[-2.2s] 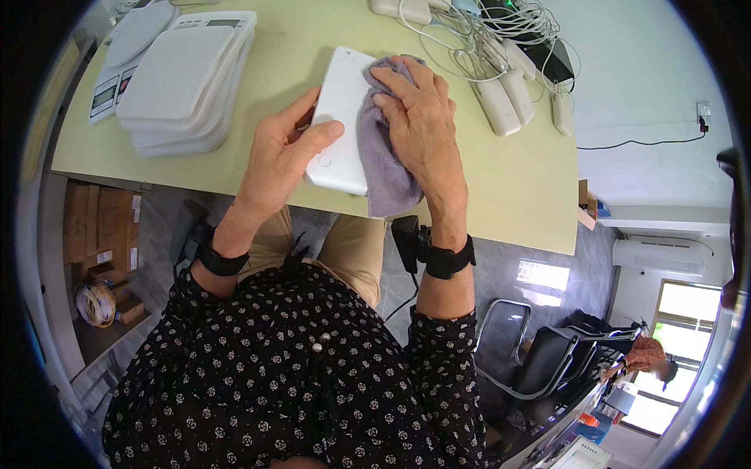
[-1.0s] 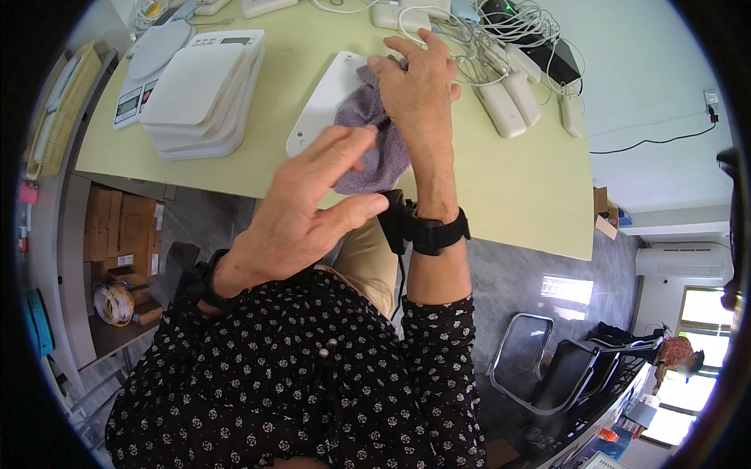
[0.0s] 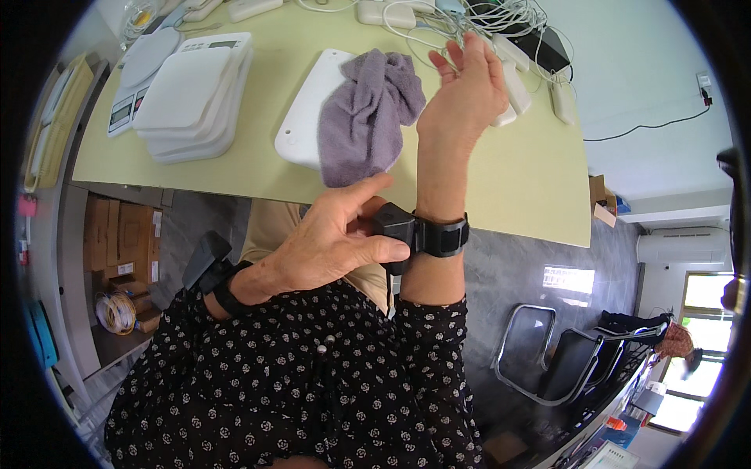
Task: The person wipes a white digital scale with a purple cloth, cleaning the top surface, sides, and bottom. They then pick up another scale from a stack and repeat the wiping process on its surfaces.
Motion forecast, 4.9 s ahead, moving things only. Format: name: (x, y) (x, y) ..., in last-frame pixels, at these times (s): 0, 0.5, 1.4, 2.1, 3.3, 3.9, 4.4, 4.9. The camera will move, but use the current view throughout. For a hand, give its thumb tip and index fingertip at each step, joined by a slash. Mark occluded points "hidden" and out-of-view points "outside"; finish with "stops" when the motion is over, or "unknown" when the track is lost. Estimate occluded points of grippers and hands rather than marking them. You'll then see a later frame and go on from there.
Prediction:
white digital kitchen scale: (329, 115) (329, 115) (329, 115) (329, 115) (334, 118) (354, 108) (364, 120) (360, 119)
purple cloth: (368, 116) (368, 116) (368, 116) (368, 116) (335, 138) (326, 145) (334, 125) (384, 101)
left hand: (403, 250)/(389, 178) (398, 265)/(388, 189) (285, 166)/(272, 112) (213, 310)/(217, 295) (328, 69)/(322, 48) (329, 85)/(336, 65) (323, 87)/(320, 52) (322, 88)/(321, 55)
right hand: (472, 42)/(463, 39) (433, 37)/(419, 31) (427, 54)/(408, 55) (539, 222)/(536, 200) (331, 110)/(339, 66) (339, 141)/(327, 93) (356, 114)/(336, 69) (404, 104)/(377, 76)

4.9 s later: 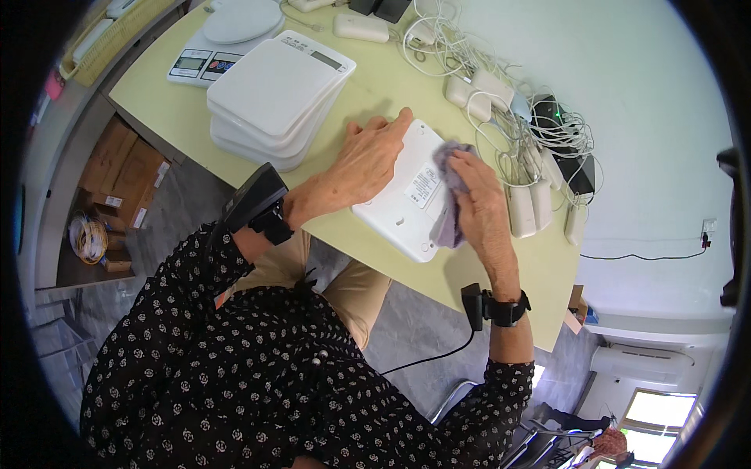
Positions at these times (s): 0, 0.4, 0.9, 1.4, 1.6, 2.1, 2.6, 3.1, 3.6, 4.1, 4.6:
white digital kitchen scale: (413, 191) (414, 192) (415, 189) (422, 179) (415, 187) (426, 177) (430, 173) (427, 174) (430, 170) (426, 170) (425, 174)
purple cloth: (449, 193) (451, 230) (423, 189) (391, 193) (412, 193) (395, 213) (401, 203) (451, 258) (414, 224) (434, 245) (461, 270)
left hand: (394, 149)/(405, 116) (394, 148)/(405, 118) (390, 162)/(389, 118) (373, 225)/(356, 137) (373, 226)/(354, 136) (372, 223)/(352, 134) (359, 214)/(353, 135) (380, 236)/(382, 151) (367, 219)/(393, 162) (375, 224)/(392, 159) (374, 225)/(390, 161)
right hand: (458, 197)/(449, 165) (463, 234)/(451, 205) (432, 216)/(415, 188) (410, 229)/(385, 202) (423, 183)/(403, 154) (408, 216)/(390, 176) (377, 232)/(371, 211) (460, 268)/(461, 230) (419, 250)/(403, 222) (444, 257)/(436, 225) (476, 267)/(467, 236)

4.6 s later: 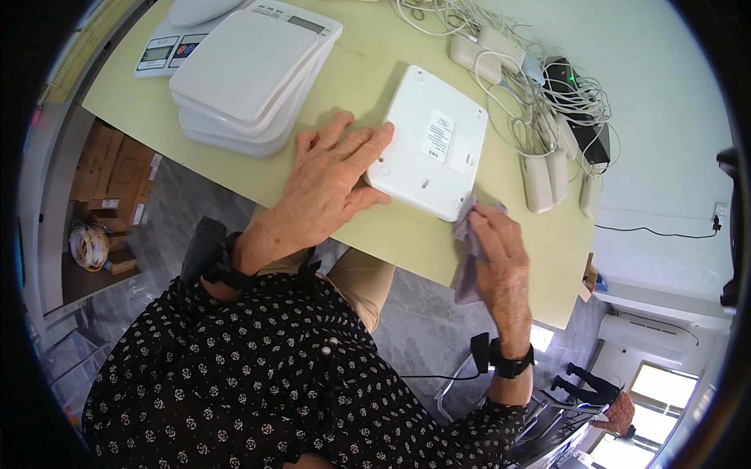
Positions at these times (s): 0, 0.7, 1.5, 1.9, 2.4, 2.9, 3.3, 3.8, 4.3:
white digital kitchen scale: (428, 143) (408, 152) (416, 160) (413, 159) (416, 160) (413, 161) (415, 158) (420, 153) (419, 152)
purple cloth: (471, 249) (431, 143) (390, 138) (376, 126) (446, 137) (414, 119) (465, 176) (391, 244) (426, 266)
left hand: (374, 202)/(388, 131) (378, 225)/(362, 140) (377, 224)/(355, 133) (390, 215)/(358, 126) (392, 216)/(361, 132) (392, 216)/(362, 135) (389, 216)/(361, 134) (386, 210)/(358, 132) (375, 201)/(368, 119)
right hand: (487, 244)/(477, 211) (374, 210)/(373, 167) (387, 168)/(371, 150) (385, 156)/(376, 130) (432, 105)/(425, 83) (408, 136)/(393, 111) (461, 146)/(463, 116) (400, 289)/(389, 252) (437, 257)/(458, 216)

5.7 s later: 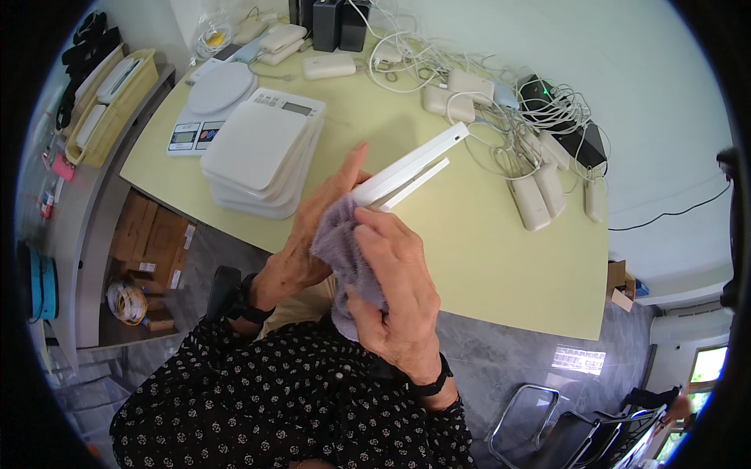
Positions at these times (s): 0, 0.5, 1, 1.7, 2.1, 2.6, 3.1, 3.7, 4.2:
white digital kitchen scale: (405, 171) (406, 178) (393, 170) (411, 163) (424, 159) (430, 167) (450, 210) (416, 181) (439, 160)
purple cloth: (345, 258) (375, 221) (454, 183) (427, 241) (378, 256) (406, 246) (480, 300) (468, 238) (371, 265)
left hand: (372, 228)/(359, 155) (354, 224)/(364, 177) (368, 203)/(364, 162) (361, 146)/(372, 135) (363, 146)/(384, 146) (380, 164)/(396, 164) (396, 213)/(412, 181) (386, 167)/(398, 156) (397, 147)/(416, 147)
right hand: (365, 283)/(361, 230) (391, 204)/(386, 170) (476, 148)/(473, 129) (465, 202)/(467, 187) (416, 219)/(430, 198) (444, 209)/(451, 195) (495, 253)/(486, 209) (494, 212)/(497, 193) (385, 234)/(432, 212)

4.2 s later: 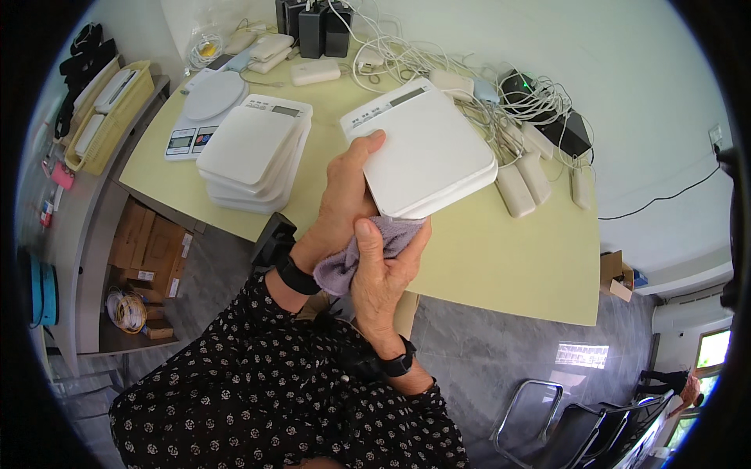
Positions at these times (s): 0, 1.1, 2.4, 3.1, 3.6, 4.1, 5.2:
white digital kitchen scale: (419, 150) (424, 162) (412, 180) (409, 168) (410, 166) (403, 162) (371, 188)
purple cloth: (358, 252) (443, 248) (458, 265) (447, 259) (437, 262) (436, 253) (419, 272)
left hand: (378, 139)/(397, 140) (384, 139)/(401, 136) (381, 153)/(393, 153) (376, 154)/(383, 151) (375, 157)/(385, 149) (374, 163)/(378, 146) (346, 178)/(354, 171)
right hand: (370, 221)/(415, 200) (441, 251)/(446, 217) (475, 240)/(496, 223) (457, 235)/(489, 222) (470, 238)/(480, 227) (468, 226)/(476, 213) (437, 232)/(436, 220)

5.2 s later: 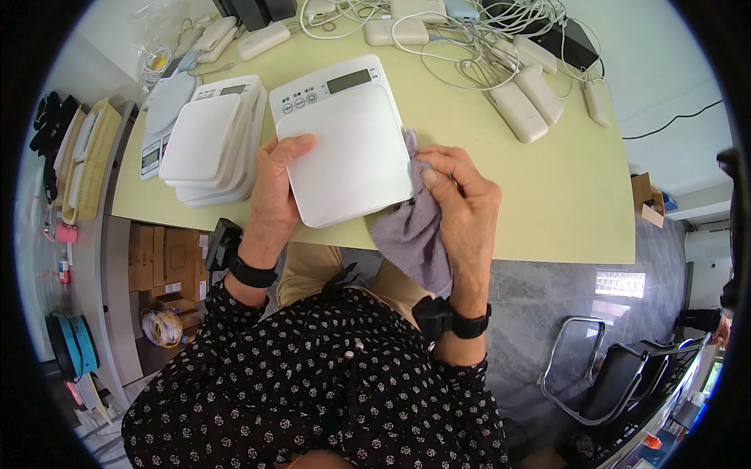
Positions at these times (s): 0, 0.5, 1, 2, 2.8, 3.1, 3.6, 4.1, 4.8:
white digital kitchen scale: (341, 142) (357, 135) (361, 138) (351, 144) (360, 148) (351, 147) (350, 147) (360, 162) (359, 170)
purple cloth: (414, 229) (391, 238) (424, 221) (404, 231) (424, 234) (411, 231) (402, 251) (426, 228) (433, 229)
left hand: (307, 139)/(320, 128) (318, 136)/(328, 130) (326, 139)/(337, 129) (317, 133)/(333, 129) (329, 142)/(344, 133) (317, 138)/(334, 134) (316, 142)/(329, 133) (326, 150)/(344, 136) (327, 160)/(345, 138)
right hand: (428, 176)/(424, 162) (429, 194)/(433, 180) (452, 164)/(451, 153) (430, 185)/(425, 162) (436, 167)/(430, 151) (428, 169)/(423, 151) (426, 204)/(425, 181) (434, 153)/(431, 144) (432, 170)/(430, 138)

